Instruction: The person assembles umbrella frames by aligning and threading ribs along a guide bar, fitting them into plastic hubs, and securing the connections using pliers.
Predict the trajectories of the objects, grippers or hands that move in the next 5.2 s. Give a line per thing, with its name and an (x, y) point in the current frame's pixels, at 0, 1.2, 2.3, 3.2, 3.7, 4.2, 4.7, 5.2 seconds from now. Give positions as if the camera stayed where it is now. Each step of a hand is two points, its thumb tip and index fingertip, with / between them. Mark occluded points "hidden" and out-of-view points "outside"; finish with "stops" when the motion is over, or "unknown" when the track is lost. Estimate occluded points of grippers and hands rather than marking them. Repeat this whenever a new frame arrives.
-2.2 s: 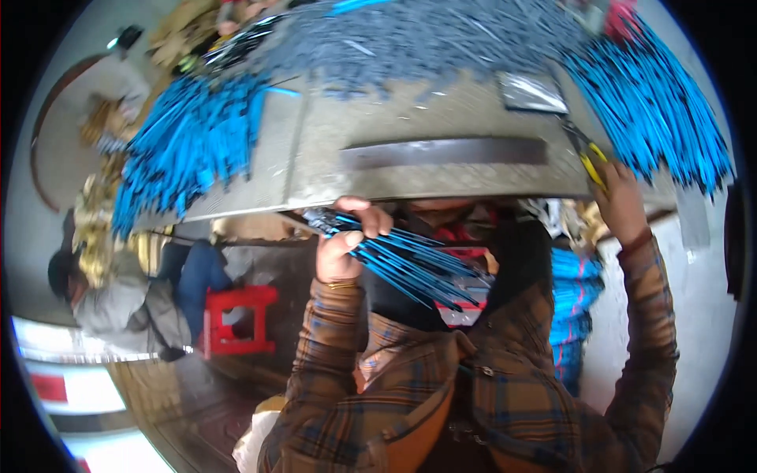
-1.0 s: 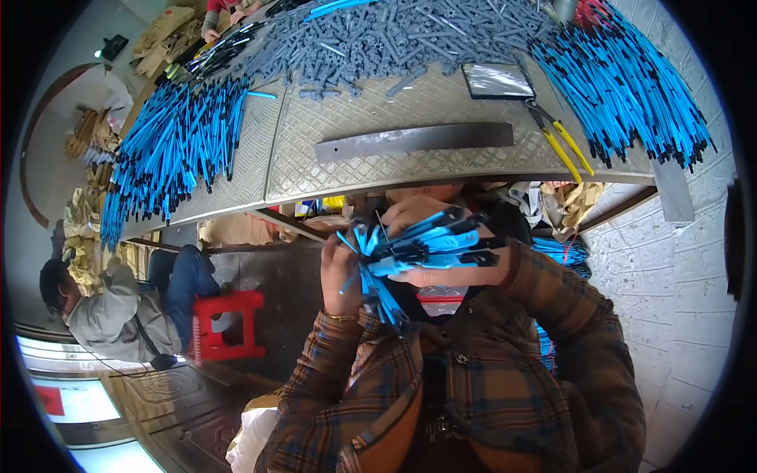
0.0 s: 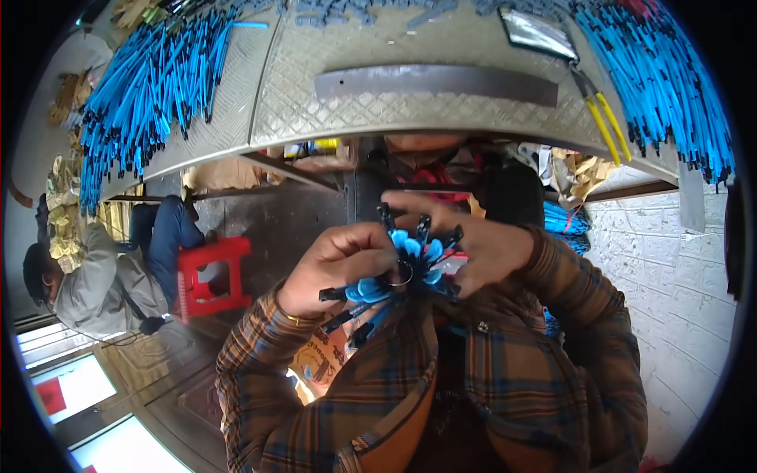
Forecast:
bundle of blue umbrella ribs: (400, 274) (423, 296) (446, 249) (446, 261) (437, 268) (420, 291) stops
gray plastic hub: hidden hidden hidden (300, 79) (347, 117) (418, 268) (418, 268) (414, 274)
left hand: (388, 257)/(392, 268) (422, 270)/(422, 280) (288, 39)/(288, 30) (298, 81)/(298, 68) (336, 135)/(342, 116) (407, 268)/(428, 252) (406, 268)/(424, 252) (403, 273)/(418, 262)
right hand: (452, 305)/(389, 214) (430, 315)/(408, 296) (453, 266)/(436, 262) (452, 276)/(432, 272) (445, 282)/(434, 275) (429, 302)/(419, 287) (425, 296)/(414, 276) (422, 299)/(410, 276)

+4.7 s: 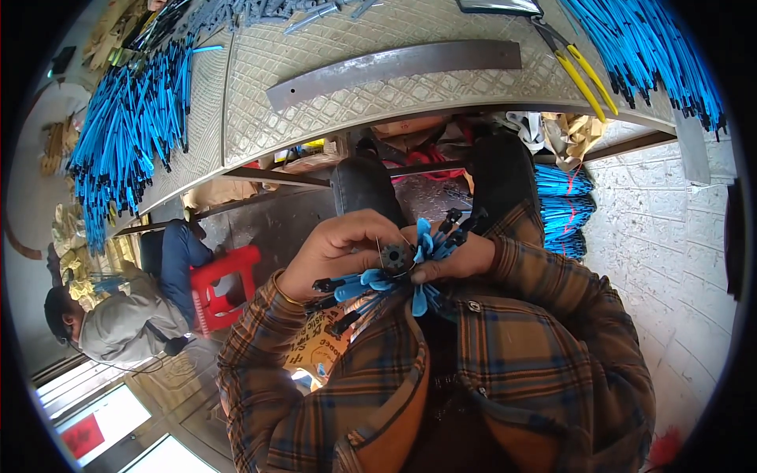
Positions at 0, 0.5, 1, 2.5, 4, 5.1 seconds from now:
bundle of blue umbrella ribs: (402, 277) (398, 278) (400, 276) (405, 292) (425, 291) (439, 284)
gray plastic hub: (395, 258) (392, 264) (393, 264) (393, 275) (410, 284) hidden
left hand: (384, 259)/(398, 241) (382, 264)/(394, 252) (376, 281)/(392, 250) (390, 287)/(395, 254) (407, 306)/(402, 269) (418, 291)/(451, 202)
right hand: (411, 283)/(399, 263) (408, 287)/(395, 264) (409, 281)/(406, 263) (413, 285)/(404, 261) (434, 281)/(413, 261) (435, 292)/(409, 274)

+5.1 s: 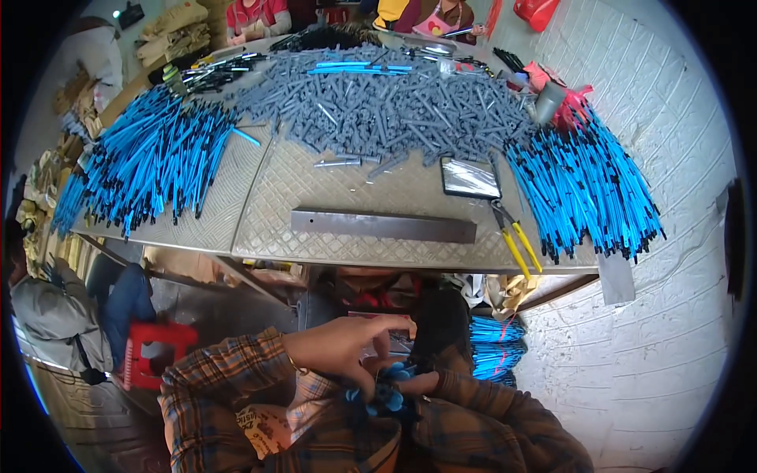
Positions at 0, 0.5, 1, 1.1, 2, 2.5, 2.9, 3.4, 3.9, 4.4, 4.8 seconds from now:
bundle of blue umbrella ribs: (388, 390) (355, 280) (317, 292) (321, 295) (337, 313) (331, 310) (335, 315) (333, 296) (324, 288) stops
yellow-handled pliers: (513, 236) (513, 236) (513, 236) (513, 236) (513, 236) (513, 236) (513, 236) (513, 236) (515, 234) (387, 297) (383, 295)
gray plastic hub: hidden hidden (321, 302) (326, 304) (338, 319) (329, 316) (330, 321) (332, 309) (324, 305) stops
left hand: (373, 391)/(408, 330) (341, 339)/(314, 301) (333, 316)/(319, 288) (335, 317)/(323, 291) (345, 332)/(345, 309) (346, 326)/(342, 307) (351, 329)/(345, 311) (353, 317)/(346, 307) (349, 316)/(340, 309) (344, 324)/(348, 300) (349, 332)/(353, 302)
right hand: (383, 398)/(360, 384) (357, 298)/(359, 285) (329, 320)/(331, 295) (331, 325)/(332, 297) (352, 330)/(355, 320) (361, 329)/(360, 315) (359, 329)/(356, 317) (459, 272)/(465, 264) (516, 261)/(521, 258) (430, 305)/(404, 283) (423, 294)/(401, 280)

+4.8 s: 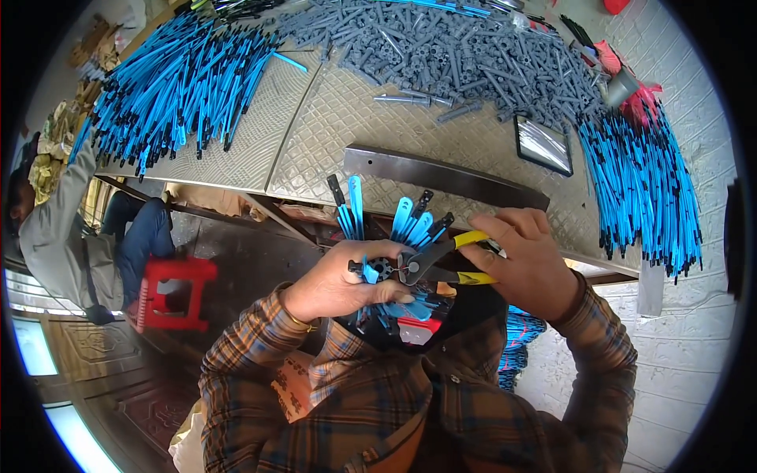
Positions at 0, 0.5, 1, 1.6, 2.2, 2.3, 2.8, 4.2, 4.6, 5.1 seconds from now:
bundle of blue umbrella ribs: (384, 251) (387, 274) (399, 277) (382, 272) (373, 283) (370, 278) (366, 274) (374, 293) (374, 291) (382, 290)
yellow-handled pliers: (447, 260) (448, 307) (454, 319) (445, 320) (434, 332) (431, 322) (431, 323) (436, 335) stops
gray plastic hub: (380, 270) (387, 288) (401, 296) (388, 283) (389, 294) (383, 290) (384, 288) (391, 307) stops
left hand: (407, 302)/(415, 265) (402, 313)/(418, 275) (409, 318)/(422, 291) (401, 316)/(419, 285) (396, 331)/(417, 297) (396, 327)/(416, 292) (402, 329)/(417, 285) (400, 346)/(430, 304) (402, 343)/(433, 303) (403, 339)/(433, 309)
right hand: (491, 267)/(473, 247) (466, 325)/(449, 324) (463, 340)/(445, 302) (465, 356)/(440, 331) (460, 368)/(425, 342) (457, 365)/(437, 319) (464, 364)/(439, 330) (459, 344)/(447, 357) (467, 341)/(456, 358) (461, 347)/(441, 354)

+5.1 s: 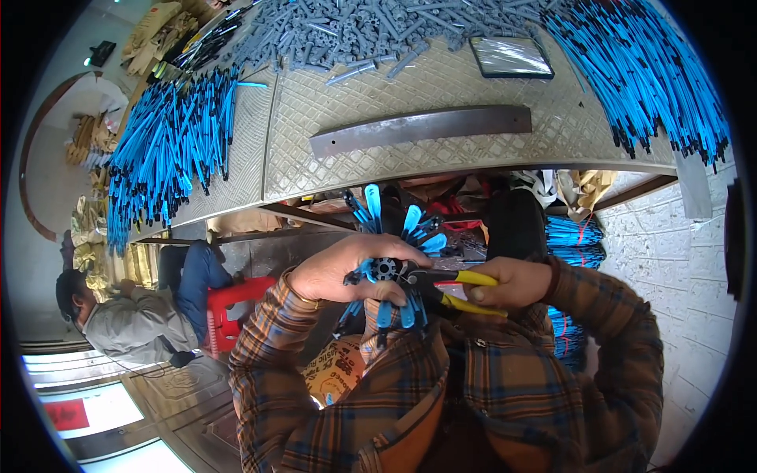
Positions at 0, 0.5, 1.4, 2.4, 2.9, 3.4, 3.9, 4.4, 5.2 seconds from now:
bundle of blue umbrella ribs: (388, 258) (395, 232) (247, 140) stops
yellow-handled pliers: (450, 289) (466, 255) (592, 130) stops
gray plastic hub: (384, 268) (392, 248) hidden hidden hidden hidden hidden hidden hidden
handful of blue umbrella ribs: hidden hidden hidden hidden hidden hidden (605, 95) (599, 74) (485, 94)
left hand: (401, 300)/(426, 264) (420, 277)/(426, 241) (256, 85)/(235, 85) (295, 204)/(277, 185) (337, 382)/(332, 386) outside (432, 167)/(448, 152) (495, 95)/(504, 96) (345, 42)/(388, 52)
right hand: (471, 298)/(459, 309) (483, 282)/(484, 264) (647, 188)/(644, 168) unknown

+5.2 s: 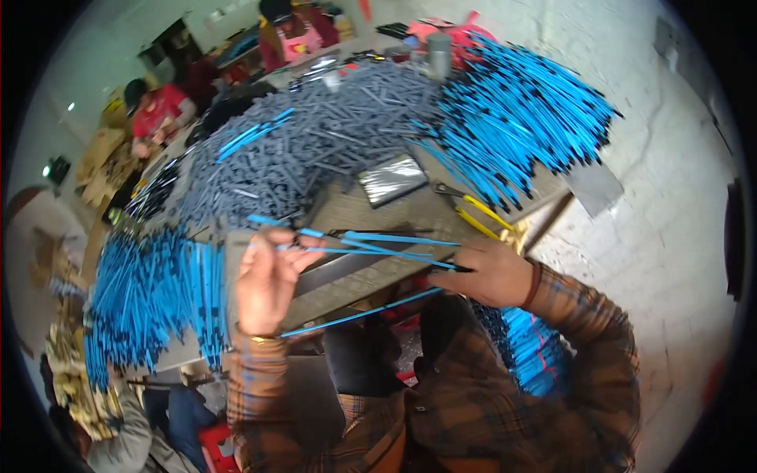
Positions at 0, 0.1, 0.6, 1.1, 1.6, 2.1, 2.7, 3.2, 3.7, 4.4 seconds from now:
handful of blue umbrella ribs: (361, 248) (359, 256) (345, 319) (345, 353) (342, 307) (355, 272) (358, 293) (344, 320) (340, 278) (347, 289)
pair of blue umbrella ribs: hidden hidden hidden (465, 126) (430, 135) (386, 303) hidden hidden hidden hidden
pair of blue umbrella ribs: hidden hidden hidden hidden hidden hidden hidden hidden (406, 237) (392, 308)
left hand: (260, 240)/(289, 240) (247, 254)/(283, 258) (262, 310)/(286, 306) (319, 346)/(345, 325) (321, 282)/(329, 258) (306, 239)/(319, 235) (315, 266)/(316, 252) (318, 321)/(313, 312) (323, 262)/(323, 243) (310, 262)/(315, 261)
right hand: (458, 287)/(437, 281) (464, 284)/(433, 281) (495, 202)/(491, 193) (502, 149)/(499, 146) (512, 164)/(499, 151) (453, 326)/(442, 298) (472, 313)/(456, 287) (534, 182)/(536, 172) (495, 281)/(491, 266) (456, 328)/(446, 318)

